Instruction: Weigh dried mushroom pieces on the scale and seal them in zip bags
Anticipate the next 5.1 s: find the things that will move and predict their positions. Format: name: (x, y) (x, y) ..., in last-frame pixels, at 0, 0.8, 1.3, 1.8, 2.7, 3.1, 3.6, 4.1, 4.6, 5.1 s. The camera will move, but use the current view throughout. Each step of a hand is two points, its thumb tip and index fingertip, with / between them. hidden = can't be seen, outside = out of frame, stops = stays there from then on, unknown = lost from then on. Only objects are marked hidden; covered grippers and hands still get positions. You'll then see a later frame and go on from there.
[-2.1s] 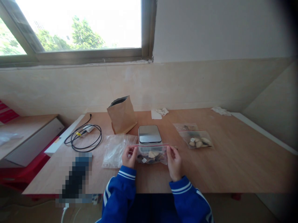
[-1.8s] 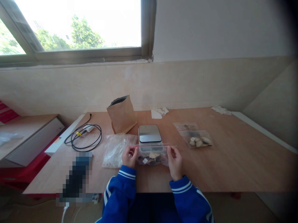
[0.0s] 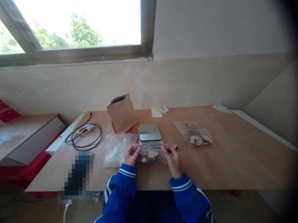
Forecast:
clear zip bag of dark and pale mushroom pieces: (152, 154) (152, 154) (151, 155) (151, 156) (150, 158) (151, 157) (151, 158) stops
left hand: (140, 148)/(140, 148) (140, 148)/(139, 147) (142, 150)/(140, 149) (142, 149)/(140, 150) (144, 151)/(143, 151) (145, 152)/(145, 152) (146, 153)/(145, 152) (146, 153)/(145, 152) (148, 156)/(147, 154) (148, 155)/(147, 155)
right hand: (163, 147)/(161, 147) (163, 148)/(161, 147) (160, 149)/(159, 149) (160, 149)/(159, 149) (158, 151)/(158, 152) (159, 151)/(159, 151) (157, 153)/(156, 152) (156, 153)/(157, 154) (154, 156)/(153, 154) (155, 155)/(153, 156)

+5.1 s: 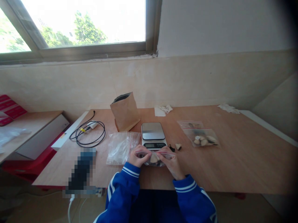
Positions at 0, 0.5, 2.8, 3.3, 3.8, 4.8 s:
clear zip bag of dark and pale mushroom pieces: (154, 159) (152, 159) (151, 159) (168, 160) (208, 151) (209, 152)
left hand: (152, 154)/(151, 154) (152, 155)/(151, 154) (132, 145)/(144, 152) (128, 144)/(145, 150) (131, 144)/(144, 152) (133, 145)/(144, 150)
right hand: (158, 154)/(156, 155) (154, 156)/(154, 156) (168, 150)/(157, 154) (191, 151)/(179, 155) (226, 136)/(221, 141) (171, 148)/(171, 140)

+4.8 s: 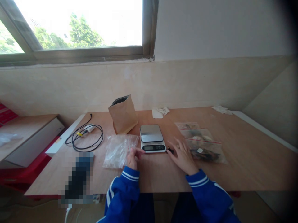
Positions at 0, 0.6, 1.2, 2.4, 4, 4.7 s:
brown paper pouch with red label: (123, 115) (123, 115) (126, 118) (132, 126) (135, 136) (134, 132)
dark dried mushroom piece: (170, 151) (178, 148) (166, 138) (149, 133) stops
left hand: (132, 148)/(143, 153) (122, 133)/(107, 128) (122, 133)/(119, 129) (121, 136)/(120, 131) stops
right hand: (170, 151)/(169, 142) (177, 148)/(173, 143) (165, 138)/(162, 133) (159, 132)/(156, 125) (132, 141)/(130, 136) (158, 134)/(158, 133)

